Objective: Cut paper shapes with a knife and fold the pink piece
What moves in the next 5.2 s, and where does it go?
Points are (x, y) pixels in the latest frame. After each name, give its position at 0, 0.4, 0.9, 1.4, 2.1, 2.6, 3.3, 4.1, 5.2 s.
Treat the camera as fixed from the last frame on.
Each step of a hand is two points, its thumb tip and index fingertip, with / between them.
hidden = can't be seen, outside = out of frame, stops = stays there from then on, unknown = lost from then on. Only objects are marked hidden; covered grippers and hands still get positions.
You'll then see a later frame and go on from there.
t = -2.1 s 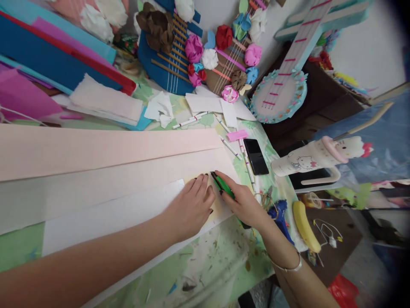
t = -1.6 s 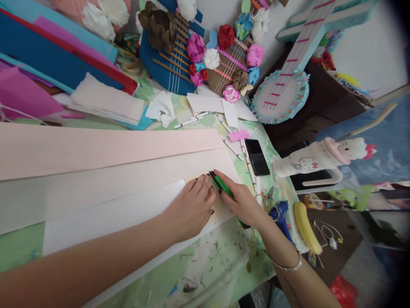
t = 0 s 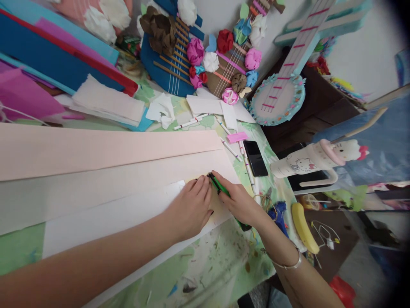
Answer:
green utility knife: (228, 195) (229, 195) (298, 156) (241, 191) (237, 192) (236, 193) (236, 195) (235, 198) (239, 203)
right hand: (222, 192)/(212, 172) (223, 192)/(211, 171) (285, 172)/(256, 159) (225, 182)/(222, 170) (222, 185)/(217, 172) (221, 186)/(217, 174) (222, 187)/(217, 175) (222, 189)/(217, 177) (224, 195)/(218, 182)

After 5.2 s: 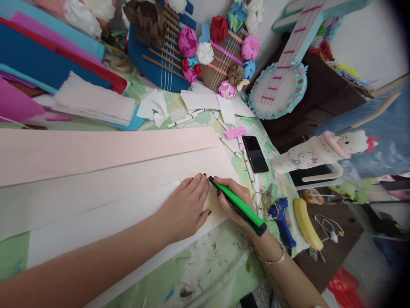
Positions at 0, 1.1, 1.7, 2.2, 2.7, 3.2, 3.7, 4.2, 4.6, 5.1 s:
green utility knife: (238, 203) (239, 207) (239, 209) (241, 213) (241, 214) (243, 217) (242, 218) (244, 221) stops
left hand: (211, 209)/(210, 182) (211, 210)/(210, 184) (210, 209)/(211, 188) (209, 209)/(211, 190) (208, 208)/(211, 190) (209, 208)/(211, 190) (208, 209)/(211, 190) (209, 208)/(211, 190) (209, 208)/(211, 190) (208, 207)/(211, 193)
right hand: (222, 194)/(215, 181) (223, 198)/(216, 186) (224, 199)/(217, 186) (224, 202)/(217, 188) (225, 204)/(219, 190) (226, 206)/(219, 193) (227, 207)/(219, 194) (227, 208)/(220, 195) stops

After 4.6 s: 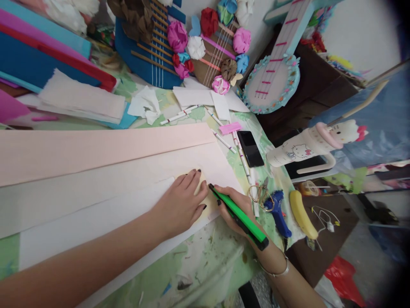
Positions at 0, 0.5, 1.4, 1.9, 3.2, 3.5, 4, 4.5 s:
green utility knife: (238, 213) (238, 215) (239, 217) (241, 220) (244, 227) (245, 231) (246, 233) (248, 238)
left hand: (204, 202)/(206, 185) (203, 202)/(206, 188) (204, 202)/(207, 188) (203, 202)/(207, 189) (202, 204)/(209, 193) stops
right hand: (222, 204)/(215, 190) (223, 204)/(215, 191) (224, 206)/(217, 194) (226, 207)/(219, 196) (231, 214)/(223, 202) (230, 217)/(223, 204) (230, 219)/(224, 207) (233, 221)/(225, 210)

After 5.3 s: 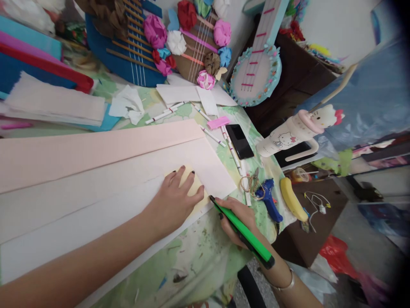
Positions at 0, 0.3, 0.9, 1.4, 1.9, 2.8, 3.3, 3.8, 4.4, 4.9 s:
green utility knife: (241, 228) (242, 231) (242, 232) (244, 232) (243, 237) (270, 201) (213, 137) (205, 139) stops
left hand: (194, 199)/(202, 190) (194, 199)/(202, 190) (194, 198)/(202, 190) (194, 198)/(202, 190) (194, 199)/(202, 190) (194, 200)/(200, 187) (204, 212)/(199, 182) (204, 207)/(198, 182) stops
right hand: (226, 215)/(217, 204) (228, 216)/(218, 206) (228, 219)/(219, 208) (228, 220)/(219, 208) (229, 222)/(220, 210) (248, 194)/(250, 176) (197, 140)/(196, 125) (197, 136)/(193, 138) stops

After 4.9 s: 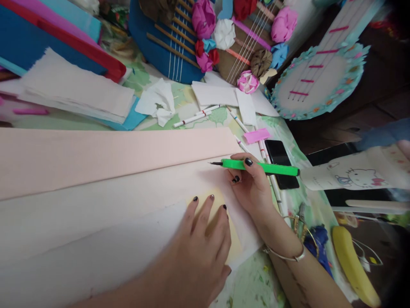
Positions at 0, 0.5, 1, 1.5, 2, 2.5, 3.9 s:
green utility knife: (258, 167) (243, 180) (250, 174) (240, 182) (238, 184) (238, 184) (242, 183)
right hand: (244, 159)/(235, 160) (217, 181)/(218, 179) (229, 168)/(228, 172) (219, 182)/(216, 179) (214, 187)/(213, 183) (212, 189)/(212, 185) (216, 184)/(219, 185)

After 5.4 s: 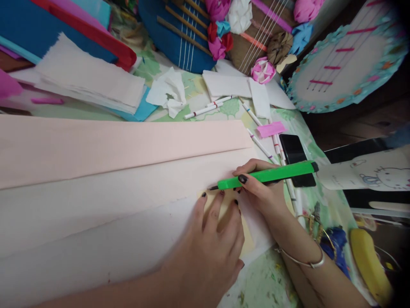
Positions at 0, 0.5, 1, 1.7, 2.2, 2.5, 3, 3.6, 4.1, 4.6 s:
green utility knife: (264, 176) (258, 177) (258, 177) (264, 174) (270, 172) (273, 171) (276, 170) (282, 167) (284, 167) (287, 165)
right hand: (236, 175)/(238, 178) (233, 177)/(233, 177) (232, 177)/(233, 177) (238, 174)/(238, 174) (243, 172)/(243, 174) (245, 171)/(246, 173) (249, 169)/(249, 172) (254, 166)/(256, 170) (257, 165)/(258, 169) (264, 161)/(265, 167)

